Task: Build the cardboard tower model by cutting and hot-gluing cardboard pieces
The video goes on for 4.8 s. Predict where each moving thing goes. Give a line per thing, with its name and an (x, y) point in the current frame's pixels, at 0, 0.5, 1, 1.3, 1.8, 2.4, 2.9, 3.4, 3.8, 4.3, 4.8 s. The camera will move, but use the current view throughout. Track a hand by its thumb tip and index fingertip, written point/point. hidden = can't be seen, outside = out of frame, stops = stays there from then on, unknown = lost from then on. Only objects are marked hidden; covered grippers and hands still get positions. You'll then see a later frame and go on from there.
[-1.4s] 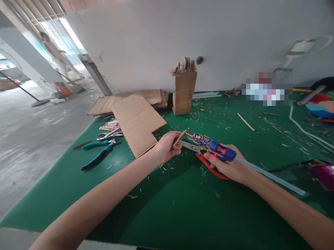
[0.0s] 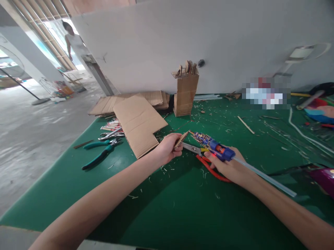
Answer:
blue hot glue gun: (217, 149) (213, 158) (215, 153) (216, 148) (217, 145) (216, 149) (237, 121) (226, 106) (229, 107) (252, 114) (252, 114)
small cardboard rectangle: (182, 139) (182, 138) (182, 139) (181, 139) (182, 139) (182, 139) (180, 139) (182, 130) (183, 131) (186, 131) (179, 119)
left hand: (183, 137)/(180, 138) (181, 137)/(181, 135) (182, 138)/(181, 136) (182, 137)/(181, 136) (182, 138)/(180, 138) (181, 137)/(181, 137) (180, 135)/(180, 135) (178, 130)/(176, 129) (179, 130)/(177, 131) (183, 131)/(178, 131) (178, 123)/(176, 124)
right hand: (204, 152)/(208, 157) (202, 162)/(204, 163) (203, 158)/(206, 161) (203, 152)/(209, 161) (205, 151)/(211, 160) (203, 154)/(209, 161) (224, 133)/(225, 141) (219, 120)/(220, 122) (223, 117)/(226, 116) (231, 117)/(231, 109) (191, 121)/(189, 125)

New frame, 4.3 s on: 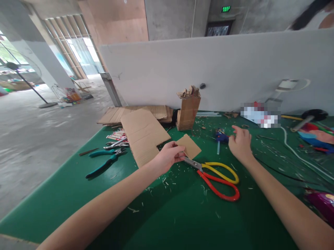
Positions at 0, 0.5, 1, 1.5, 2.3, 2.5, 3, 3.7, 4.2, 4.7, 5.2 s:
small cardboard rectangle: (189, 147) (184, 135) (212, 126) (210, 130) (212, 133) (208, 135) (202, 137) (200, 140) (201, 143) (199, 145) (198, 144)
cardboard tower model: (188, 110) (188, 110) (188, 110) (188, 110) (188, 110) (188, 110) (188, 110) (189, 110) (189, 112) (183, 116) (184, 116)
left hand: (186, 147)/(181, 147) (182, 139)/(180, 140) (180, 148)/(179, 148) (177, 146)/(180, 146) unknown
right hand: (230, 136)/(230, 128) (194, 139)/(192, 142) (212, 130)/(216, 132) (212, 135)/(214, 136) (214, 136)/(216, 138) (211, 138)/(213, 141) (206, 141)/(209, 144) (203, 141)/(206, 142) (205, 142)/(206, 144) (201, 143)/(204, 146) (201, 143)/(203, 146)

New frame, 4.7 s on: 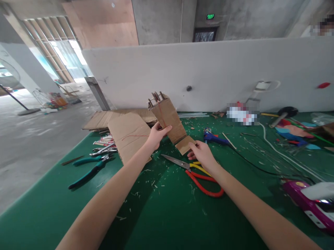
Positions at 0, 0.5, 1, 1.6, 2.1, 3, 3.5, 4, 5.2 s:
small cardboard rectangle: (185, 145) (185, 145) (185, 144) (187, 145) (186, 145) (184, 146) (181, 146) (179, 149) (177, 150)
cardboard tower model: (168, 118) (169, 118) (169, 119) (172, 119) (173, 120) (174, 119) (173, 119) (178, 122) (179, 122)
left hand: (173, 126)/(169, 122) (174, 128)/(170, 123) (174, 127)/(170, 123) (178, 130)/(173, 125) (178, 131)/(175, 125) (176, 130)/(173, 124) (175, 131)/(172, 124) (176, 133)/(174, 125) (176, 133)/(175, 126)
right hand: (187, 144)/(190, 146) (187, 144)/(189, 146) (189, 143)/(189, 145) (190, 143)/(190, 145) (190, 143)/(190, 144) (188, 144)/(188, 146) (184, 150)/(186, 143) (181, 154)/(183, 150) (183, 152)/(183, 154)

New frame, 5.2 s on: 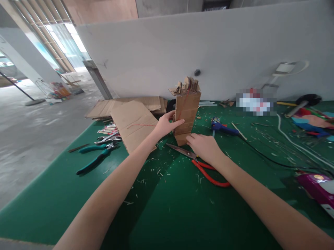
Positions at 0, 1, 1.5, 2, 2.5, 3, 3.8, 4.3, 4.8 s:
small cardboard rectangle: (183, 140) (183, 139) (184, 139) (186, 140) (189, 138) stops
cardboard tower model: (186, 109) (186, 108) (180, 104) (181, 105) (178, 103) (180, 102) (191, 110) stops
left hand: (183, 121)/(181, 114) (183, 121)/(181, 114) (181, 114)/(179, 113) (181, 115)/(179, 112) (180, 116)/(178, 111) (181, 117)/(179, 111) (189, 124)/(185, 116) (189, 131)/(184, 115) (187, 134)/(184, 115)
right hand: (190, 142)/(190, 143) (191, 150)/(184, 148) (188, 145)/(186, 146) (191, 141)/(197, 141) (194, 136)/(195, 138) (195, 135)/(195, 137) (193, 136)/(194, 137) (195, 134)/(194, 138) (196, 141)/(194, 136)

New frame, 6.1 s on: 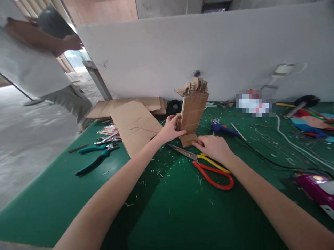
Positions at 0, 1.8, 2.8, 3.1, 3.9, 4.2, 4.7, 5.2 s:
large notched cardboard sheet: (134, 126) hidden (99, 89) (106, 92) (112, 102) (114, 103) (116, 103) (123, 109)
red and yellow scissors: (198, 160) (198, 161) (201, 151) (201, 152) (200, 153) (200, 153) (202, 152) (202, 155)
right hand: (194, 143)/(203, 148) (207, 167)/(211, 163) (199, 162)/(202, 153) (198, 163)/(201, 153) (199, 165)/(200, 150) (198, 165)/(201, 150) (199, 163)/(203, 156) (198, 165)/(207, 162)

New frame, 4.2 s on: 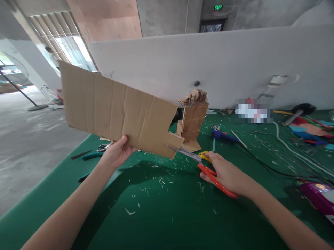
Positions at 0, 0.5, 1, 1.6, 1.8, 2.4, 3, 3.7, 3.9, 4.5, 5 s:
large notched cardboard sheet: (121, 112) (124, 112) (129, 117) (130, 116) (129, 116) (129, 116) (126, 113) (107, 109) (116, 112) (129, 116) (129, 115)
left hand: (129, 135)/(129, 128) (133, 137)/(133, 129) (132, 137)/(133, 129) (131, 137)/(133, 129) (130, 136)/(133, 130) (130, 137)/(132, 128) (129, 136)/(129, 129) (116, 129)/(119, 124) (120, 130)/(122, 125) (129, 133)/(130, 128) (129, 132)/(130, 126)
right hand: (201, 173)/(203, 157) (201, 170)/(205, 163) (200, 172)/(209, 169) (200, 174)/(206, 167) (199, 173)/(205, 168) (202, 171)/(207, 167) (210, 171)/(204, 168) (204, 174)/(209, 167) (202, 175)/(205, 164) (201, 175)/(206, 169) (202, 174)/(206, 169)

